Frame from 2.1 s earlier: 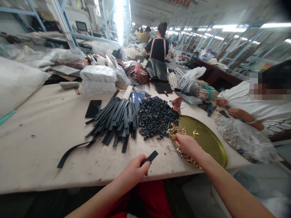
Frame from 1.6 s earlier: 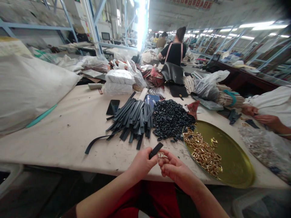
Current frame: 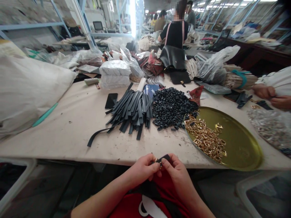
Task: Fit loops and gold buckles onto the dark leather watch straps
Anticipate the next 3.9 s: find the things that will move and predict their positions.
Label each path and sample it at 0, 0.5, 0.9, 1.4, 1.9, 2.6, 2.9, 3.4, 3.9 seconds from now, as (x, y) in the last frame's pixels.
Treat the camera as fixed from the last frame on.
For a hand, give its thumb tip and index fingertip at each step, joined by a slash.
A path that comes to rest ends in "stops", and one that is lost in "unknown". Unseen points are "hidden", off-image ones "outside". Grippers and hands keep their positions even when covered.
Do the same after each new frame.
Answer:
dark leather watch strap: (157, 162) (152, 167) (154, 156) (153, 148) (154, 154) (151, 156) (151, 154) (153, 157) (154, 162)
gold buckle: (159, 162) (154, 165) (155, 154) hidden hidden (153, 156) (156, 153) (167, 153) hidden
small dark leather loop: hidden hidden hidden (168, 132) (163, 150) (156, 155) (160, 154) (162, 158) (162, 163)
left hand: (161, 164)/(158, 168) (157, 171)/(154, 176) (161, 157)/(158, 152) (159, 143)/(159, 146) (159, 155)/(158, 161) (151, 155)/(154, 149) (153, 150)/(154, 143) (159, 155)/(158, 154) (160, 169)/(161, 165)
right hand: (162, 159)/(163, 162) (158, 167)/(160, 167) (158, 156)/(159, 157) (171, 130)/(170, 131) (166, 149)/(160, 151) (155, 152)/(157, 155) (164, 143)/(159, 152) (164, 150)/(164, 155) (165, 157)/(165, 159)

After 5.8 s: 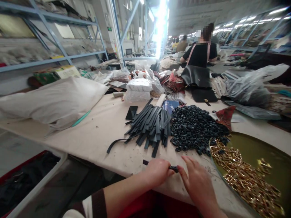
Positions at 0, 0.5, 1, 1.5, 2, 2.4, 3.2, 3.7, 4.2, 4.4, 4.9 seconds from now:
dark leather watch strap: (117, 140) (125, 138) (160, 177) (164, 168) (168, 194) (157, 198) (158, 172) (173, 175) (175, 182) (173, 181) (175, 177)
small dark leather loop: (175, 169) (172, 162) stops
small dark leather loop: hidden hidden hidden (177, 147) (190, 182) (183, 189) (167, 156) hidden hidden hidden hidden
small dark leather loop: hidden hidden hidden hidden hidden hidden (178, 149) (183, 170) (180, 184) (178, 182) (179, 176)
left hand: (173, 173)/(169, 171) (124, 144)/(126, 143) (159, 169)/(162, 164) (164, 155)/(165, 154) (168, 184)/(172, 192) (169, 190)/(176, 191) (165, 162)/(167, 163) (176, 173)/(176, 181) (175, 185)/(176, 193) (174, 184)/(177, 189) (176, 180)/(180, 185)

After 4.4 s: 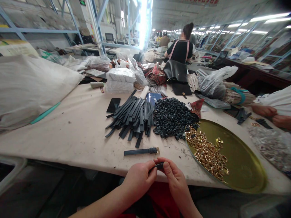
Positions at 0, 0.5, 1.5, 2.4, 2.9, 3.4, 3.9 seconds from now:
dark leather watch strap: (156, 167) (157, 161) (165, 157) (151, 163) (151, 172) (154, 162) (155, 170)
gold buckle: hidden hidden (192, 133) (160, 168) (163, 163) (158, 160) (156, 171)
left hand: (156, 169)/(159, 172) (158, 165)/(161, 168) (165, 156)/(164, 164) (158, 168)/(158, 170) (152, 172)/(151, 181) (158, 165)/(157, 168) (158, 171)/(156, 180)
right hand: (164, 164)/(158, 160) (165, 157)/(162, 156) (196, 136)/(194, 136) (162, 175)/(160, 182) (165, 165)/(165, 160) (160, 160)/(159, 159) (161, 169)/(159, 171)

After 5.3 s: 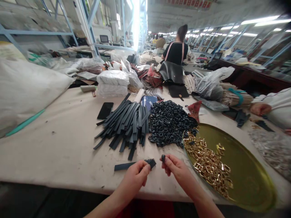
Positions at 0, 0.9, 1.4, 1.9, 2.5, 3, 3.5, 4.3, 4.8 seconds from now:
dark leather watch strap: (146, 165) outside (141, 211) (138, 195) (141, 209) outside outside (142, 198) (144, 199)
gold buckle: hidden hidden hidden (143, 193) (149, 204) outside outside hidden hidden
small dark leather loop: (163, 158) outside (148, 209) (147, 193) (151, 215) outside outside (150, 198) (151, 200)
left hand: (150, 167)/(148, 176) outside (144, 215)/outside (142, 196)/(145, 187) (148, 209)/(143, 206) outside outside (149, 207)/(151, 204) (151, 206)/(152, 204)
right hand: (164, 158)/(162, 164) outside (151, 210)/(151, 209) (152, 193)/(150, 200) outside/(149, 210) outside outside (153, 201)/(154, 203) (153, 198)/(156, 199)

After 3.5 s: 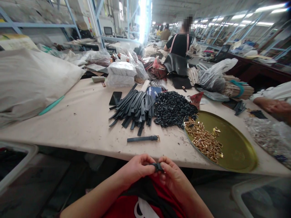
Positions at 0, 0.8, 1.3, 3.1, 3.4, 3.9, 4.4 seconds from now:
dark leather watch strap: (152, 166) (153, 138) (154, 138) (157, 137) (151, 143) (145, 162) (147, 154)
small dark leather loop: (159, 167) (157, 149) (158, 150) hidden hidden hidden hidden
left hand: (157, 169)/(156, 168) (157, 151)/(158, 152) (158, 150)/(158, 152) (154, 151)/(158, 144) (153, 154)/(156, 150) (150, 168)/(155, 167) (149, 158)/(150, 166)
right hand: (161, 163)/(160, 164) (159, 151)/(160, 152) (159, 148)/(161, 150) (160, 148)/(161, 150) (158, 149)/(159, 150) (158, 167)/(156, 170) (156, 160)/(153, 156)

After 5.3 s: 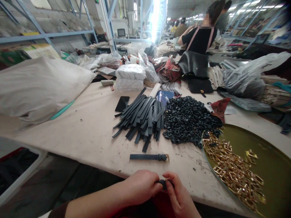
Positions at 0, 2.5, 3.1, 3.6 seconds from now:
dark leather watch strap: (157, 183) (76, 129) stops
dark leather watch strap: hidden (141, 122) (172, 203) (160, 166)
left hand: (161, 186)/(158, 193) (145, 121)/(146, 122) outside/(170, 207) (169, 159)/(172, 157)
right hand: (168, 183)/(163, 178) (176, 169)/(172, 163) (191, 163)/(183, 160) (190, 143)/(188, 142)

